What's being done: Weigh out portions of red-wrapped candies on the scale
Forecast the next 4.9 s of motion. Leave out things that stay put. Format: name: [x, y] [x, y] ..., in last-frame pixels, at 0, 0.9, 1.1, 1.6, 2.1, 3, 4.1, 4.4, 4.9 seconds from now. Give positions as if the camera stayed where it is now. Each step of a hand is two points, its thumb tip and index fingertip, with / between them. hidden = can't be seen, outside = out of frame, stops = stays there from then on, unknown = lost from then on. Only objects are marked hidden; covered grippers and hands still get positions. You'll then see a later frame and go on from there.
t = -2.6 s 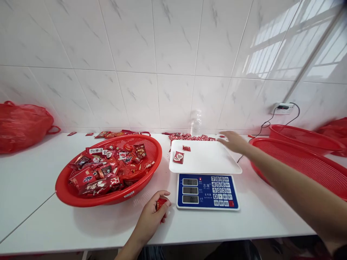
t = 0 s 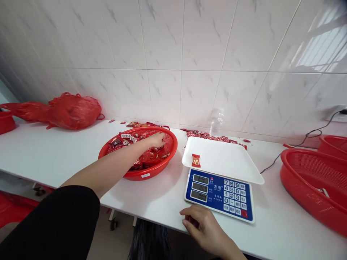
bunch of red candy packets: hidden hidden [162, 149] [157, 132] [200, 145] [203, 148] stops
small white and red candy: hidden hidden hidden hidden hidden [195, 129] [188, 155] [190, 158] [193, 146]
orange-red candy packet: hidden hidden hidden hidden hidden [186, 137] [180, 168] [185, 168] [182, 163]
left hand: [167, 145]/[166, 140] [160, 159]/[161, 147] [162, 158]/[164, 152] [161, 137]/[160, 134] [193, 146]/[202, 140] [192, 125]/[195, 123] [187, 152]/[186, 149] [187, 154]/[187, 150] [180, 151]/[180, 147]
right hand: [185, 224]/[179, 217] [185, 222]/[179, 216] [185, 222]/[179, 215] [185, 222]/[179, 214] [186, 221]/[180, 213] [186, 219]/[180, 211] [205, 157]/[200, 155] [192, 159]/[191, 159] [193, 153]/[192, 145]

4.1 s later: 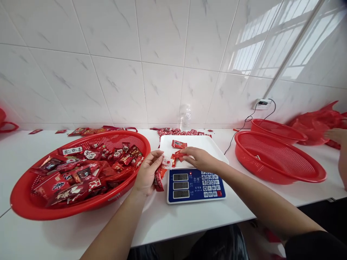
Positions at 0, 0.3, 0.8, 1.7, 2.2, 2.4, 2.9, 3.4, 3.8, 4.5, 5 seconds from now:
bunch of red candy packets: [179, 148] [179, 148] [179, 148] [179, 148] [179, 148] [179, 148] [176, 155] [180, 149] [172, 150] [183, 148] [183, 148]
small white and red candy: [166, 162] [169, 164] [169, 149] [175, 143] stops
orange-red candy packet: [159, 178] [164, 176] [161, 172] [156, 156] [161, 158] [168, 149] [166, 153] stops
left hand: [163, 157]/[162, 154] [164, 160]/[163, 155] [156, 159]/[155, 154] [160, 160]/[154, 149] [165, 161]/[158, 151] [163, 162]/[154, 150] [161, 162]/[154, 149] [161, 161]/[154, 149] [161, 161]/[155, 149] stops
right hand: [183, 158]/[177, 157] [170, 164]/[169, 164] [170, 156]/[167, 148] [178, 143]/[174, 140] [168, 155]/[164, 151] [172, 146]/[166, 143] [170, 162]/[166, 154] [171, 149]/[172, 139] [164, 151]/[165, 149] [208, 137]/[204, 133] [200, 144]/[195, 142]

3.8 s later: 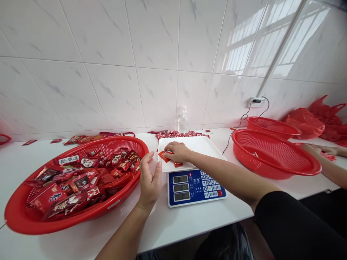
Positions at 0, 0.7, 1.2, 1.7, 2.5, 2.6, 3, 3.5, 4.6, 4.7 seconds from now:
bunch of red candy packets: [171, 152] [181, 150] [181, 150] [171, 154] [182, 136] [186, 133] [249, 128] hidden hidden hidden
orange-red candy packet: [164, 156] [164, 156] [164, 156] [163, 155] [176, 128] [180, 125] [245, 119] hidden hidden hidden
left hand: [160, 164]/[153, 153] [161, 163]/[156, 153] [160, 162]/[156, 152] [157, 162]/[153, 152] [157, 161]/[154, 152] [157, 161]/[154, 152] [161, 160]/[157, 151] [159, 162]/[156, 153] [165, 167]/[163, 157] [172, 174]/[174, 163]
right hand: [163, 155]/[164, 152] [204, 138]/[201, 135] [197, 145]/[193, 143] [164, 163]/[164, 147] [176, 130]/[177, 131] [181, 127]/[182, 128] [244, 120]/[242, 122] [206, 137]/[206, 133] [240, 139]/[236, 136] [215, 159]/[210, 154]

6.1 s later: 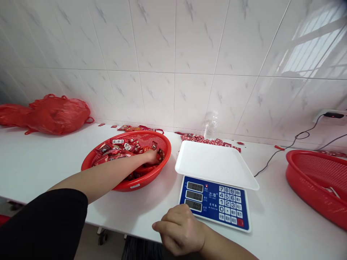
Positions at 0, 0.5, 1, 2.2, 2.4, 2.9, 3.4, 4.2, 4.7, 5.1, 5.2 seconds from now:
handful of dark red candy packets: [157, 155] [157, 137] [197, 156] [197, 159] stops
two orange-red candy packets: hidden hidden hidden hidden hidden hidden hidden [197, 145] [186, 139] [181, 145] [182, 146]
left hand: [161, 162]/[159, 158] [163, 142]/[161, 140] [206, 152]/[204, 145] [194, 148]/[195, 139] [168, 143]/[168, 139] [152, 164]/[155, 163] unknown
right hand: [165, 233]/[153, 230] [167, 227]/[155, 224] [165, 223]/[155, 217] [161, 230]/[152, 226] stops

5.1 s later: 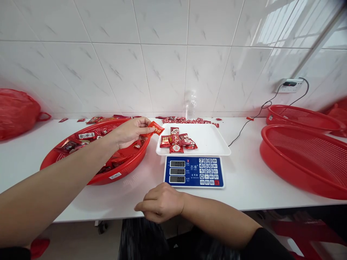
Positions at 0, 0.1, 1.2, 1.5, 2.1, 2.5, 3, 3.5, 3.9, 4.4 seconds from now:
handful of dark red candy packets: [177, 142] [177, 142] [177, 142] [171, 139] [177, 140] [189, 132] [268, 131] hidden hidden hidden
two orange-red candy packets: [155, 129] [156, 131] [144, 154] [145, 154] [149, 155] [151, 154] stops
left hand: [156, 130]/[154, 128] [156, 130]/[156, 126] [147, 149]/[150, 147] [149, 148]/[150, 146] [154, 149]/[155, 148] stops
right hand: [144, 212]/[135, 210] [144, 211]/[135, 210] [169, 145]/[169, 133] [162, 150]/[165, 136] [170, 136]/[173, 134] [184, 122]/[185, 122] [263, 121]/[267, 122] unknown

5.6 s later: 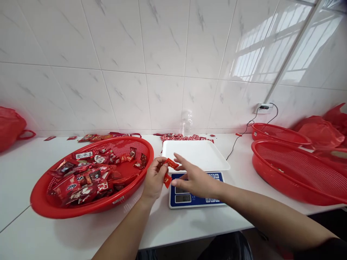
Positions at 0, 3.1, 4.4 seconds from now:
two orange-red candy packets: [169, 170] [181, 156] [181, 156]
handful of red-wrapped candies: hidden [142, 167] [174, 151]
left hand: [167, 163]/[167, 162] [144, 177]/[147, 170] [175, 151]/[179, 146]
right hand: [173, 183]/[174, 154] [167, 226]/[153, 230] [163, 225]/[152, 226]

